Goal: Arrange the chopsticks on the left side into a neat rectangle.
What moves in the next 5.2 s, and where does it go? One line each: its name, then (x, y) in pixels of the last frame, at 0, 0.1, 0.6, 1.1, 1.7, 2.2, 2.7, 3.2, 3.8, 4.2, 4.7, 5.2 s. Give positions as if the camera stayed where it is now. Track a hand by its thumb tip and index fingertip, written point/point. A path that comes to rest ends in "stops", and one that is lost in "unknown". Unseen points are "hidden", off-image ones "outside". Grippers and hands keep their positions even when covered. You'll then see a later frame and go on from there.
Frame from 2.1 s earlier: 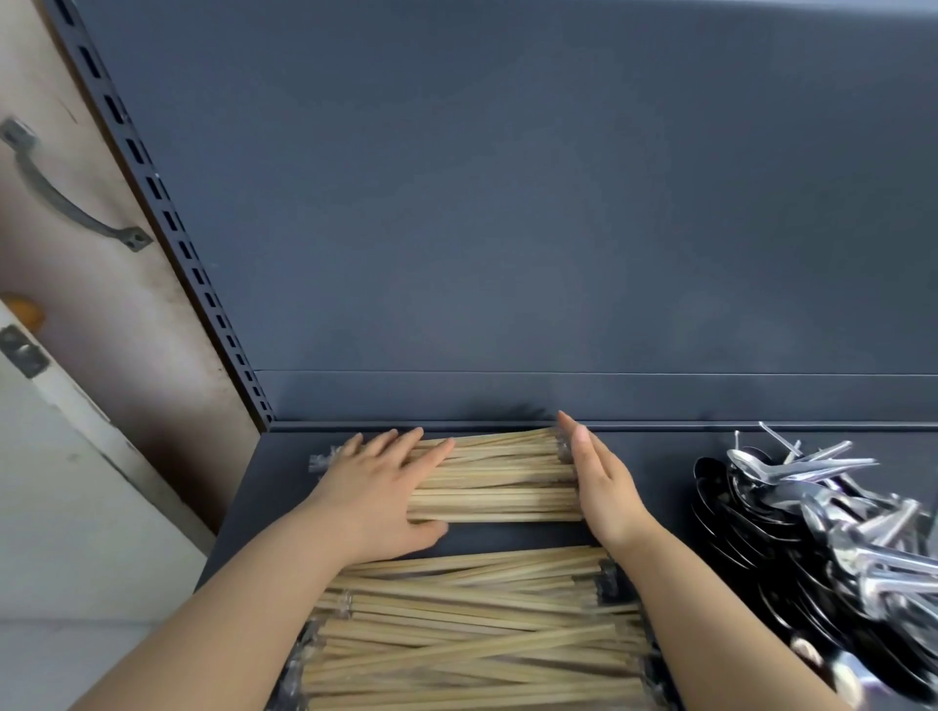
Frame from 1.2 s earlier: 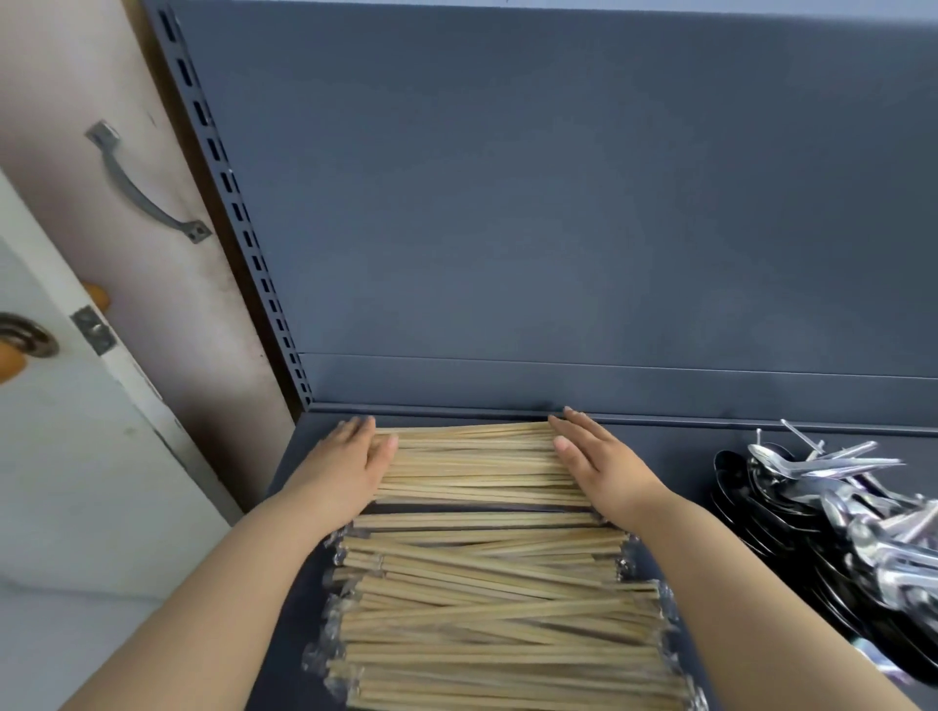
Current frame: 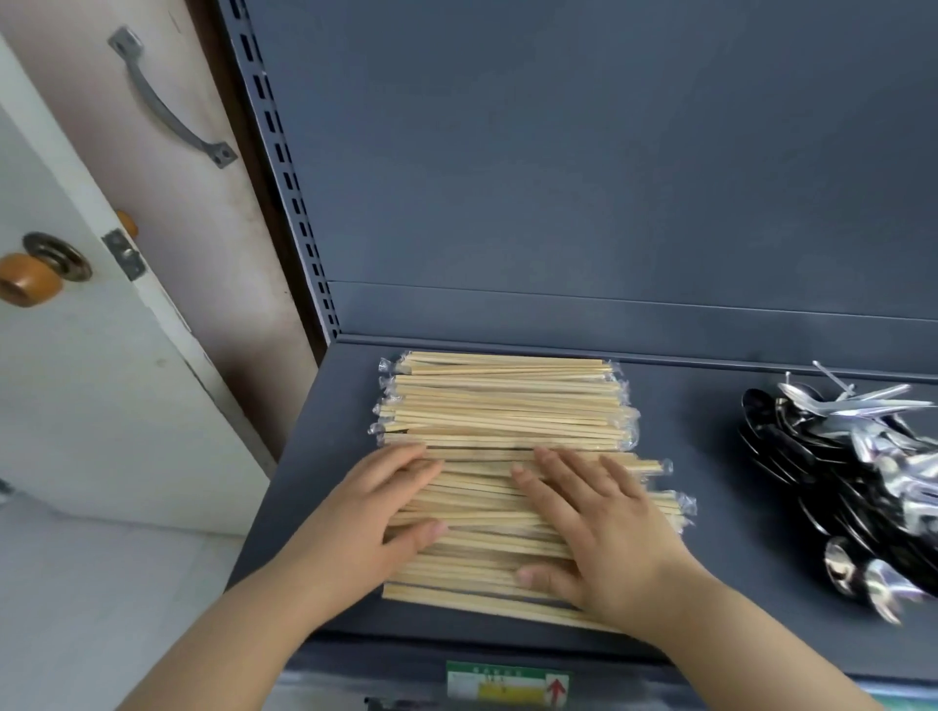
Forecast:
left hand: (443, 527)/(447, 447) (448, 529)/(447, 459) (465, 553)/(458, 462) (430, 498)/(403, 428) (422, 435)/(428, 404) (413, 407)/(405, 362) (435, 396)/(421, 345) (428, 364)/(417, 330) (431, 352)/(418, 324) (437, 363)/(436, 338) (439, 393)/(445, 372) (447, 368)/(440, 337)
right hand: (516, 551)/(537, 479) (524, 567)/(556, 481) (519, 543)/(524, 487) (600, 510)/(620, 443) (609, 446)/(597, 453) (619, 438)/(608, 412) (591, 389)/(573, 354) (573, 373)/(556, 352) (595, 351)/(590, 331) (596, 381)/(576, 353) (572, 406)/(569, 396) (576, 375)/(578, 356)

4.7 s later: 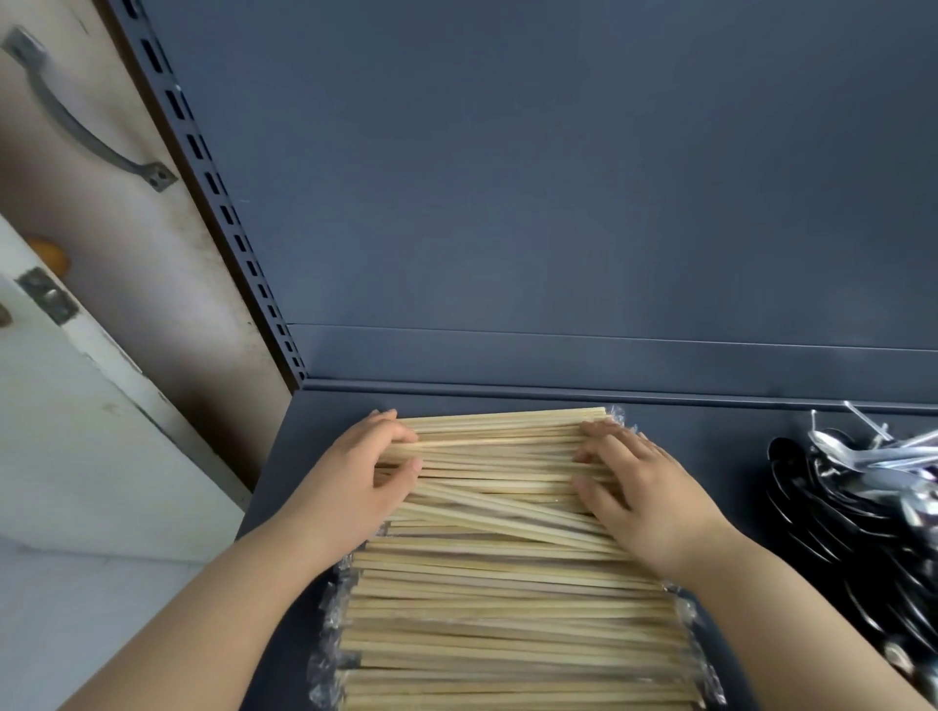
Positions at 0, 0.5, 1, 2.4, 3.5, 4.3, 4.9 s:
left hand: (419, 458)/(427, 431) (429, 424)/(420, 384) (446, 425)/(444, 392) (407, 426)/(392, 379) (378, 466)/(339, 414) (381, 495)/(377, 444) (384, 478)/(364, 422)
right hand: (576, 475)/(570, 453) (577, 428)/(578, 400) (557, 470)/(548, 408) (574, 445)/(565, 395) (625, 458)/(653, 423) (640, 471)/(645, 453) (600, 494)/(642, 424)

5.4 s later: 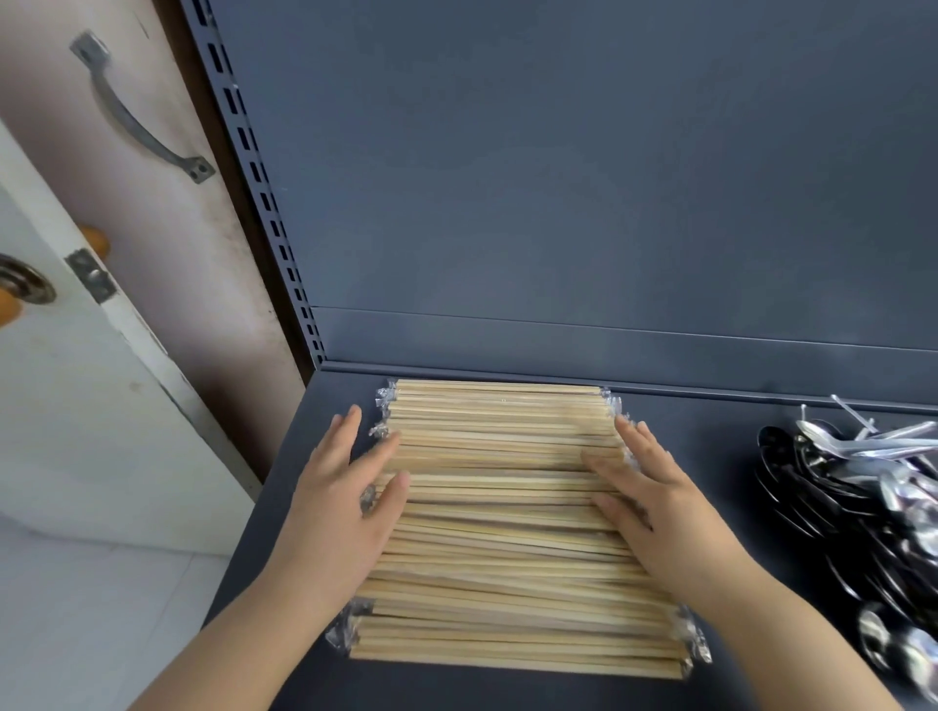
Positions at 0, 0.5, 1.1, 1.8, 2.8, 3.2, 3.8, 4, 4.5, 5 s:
left hand: (410, 471)/(409, 419) (460, 558)/(445, 493) (470, 611)/(463, 514) (467, 627)/(469, 543) (379, 554)/(349, 479) (332, 597)/(340, 504) (382, 496)/(355, 436) (374, 491)/(353, 432) (397, 479)/(381, 429) (405, 445)/(382, 405)
right hand: (587, 493)/(574, 449) (552, 608)/(577, 504) (567, 604)/(571, 522) (583, 611)/(577, 544) (652, 609)/(655, 499) (710, 636)/(686, 515) (647, 516)/(648, 454) (659, 516)/(650, 453) (633, 491)/(631, 444) (616, 465)/(627, 423)

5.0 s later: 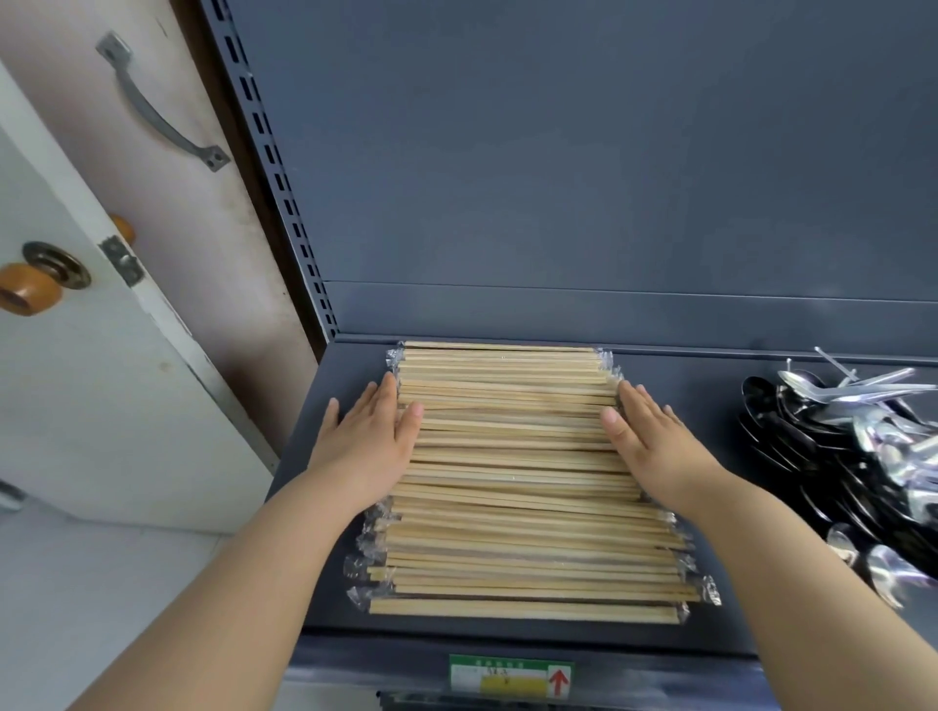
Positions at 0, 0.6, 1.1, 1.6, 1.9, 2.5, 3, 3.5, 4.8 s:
left hand: (414, 401)/(392, 368) (391, 553)/(361, 460) (387, 601)/(352, 460) (471, 364)/(451, 316) (490, 386)/(475, 348) (480, 391)/(477, 358) (386, 340)/(395, 335) (386, 344)/(400, 326) (365, 346)/(387, 338)
right hand: (607, 411)/(620, 378) (644, 570)/(674, 474) (624, 591)/(674, 482) (563, 378)/(579, 324) (551, 394)/(556, 354) (557, 401)/(560, 361) (614, 343)/(597, 332) (619, 348)/(597, 339) (628, 350)/(618, 354)

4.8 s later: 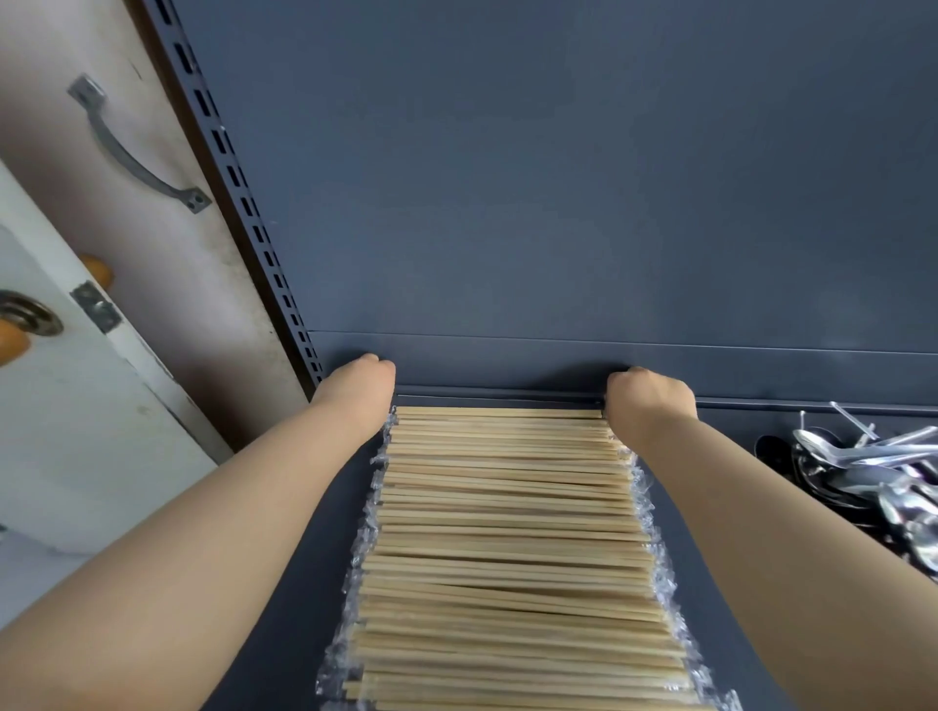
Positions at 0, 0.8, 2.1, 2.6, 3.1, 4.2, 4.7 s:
left hand: (353, 398)/(377, 386) (388, 386)/(399, 387) (308, 403)/(333, 389) (305, 381)/(313, 388) (312, 383)/(320, 394) (309, 389)/(310, 389) (381, 396)/(410, 382)
right hand: (632, 402)/(621, 406) (594, 390)/(597, 399) (521, 378)/(535, 396) (485, 375)/(499, 393) (491, 385)/(496, 389) (501, 389)/(497, 381) (500, 388)/(498, 382)

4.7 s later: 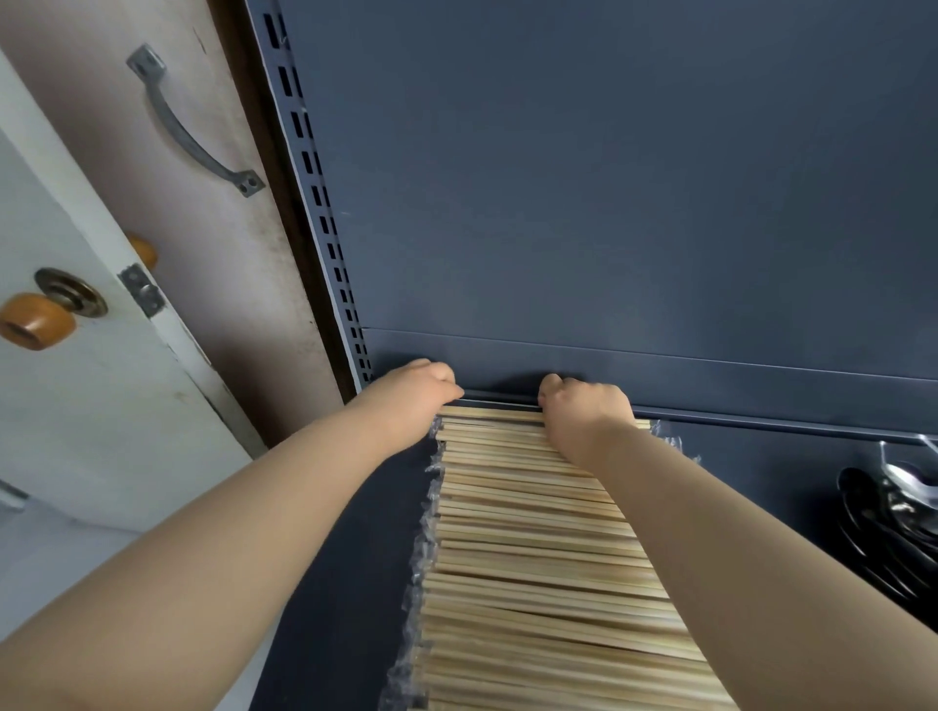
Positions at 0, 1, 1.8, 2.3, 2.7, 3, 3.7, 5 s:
wrapped pair of wooden chopsticks: hidden hidden (469, 398) (468, 398) (468, 397) (471, 398) (477, 400) (544, 423)
left hand: (432, 399)/(461, 385) (458, 400)/(489, 389) (458, 406)/(486, 388) (459, 404)/(487, 384) (459, 405)/(476, 394) (475, 408)/(471, 411) (433, 394)/(455, 387) (502, 422)/(510, 417)
right hand: (556, 397)/(552, 390) (589, 390)/(594, 392) (571, 393)/(581, 402) (572, 400)/(576, 400) (511, 410)/(495, 403) (507, 411)/(499, 411) (510, 411)/(503, 413) (584, 432)/(575, 422)

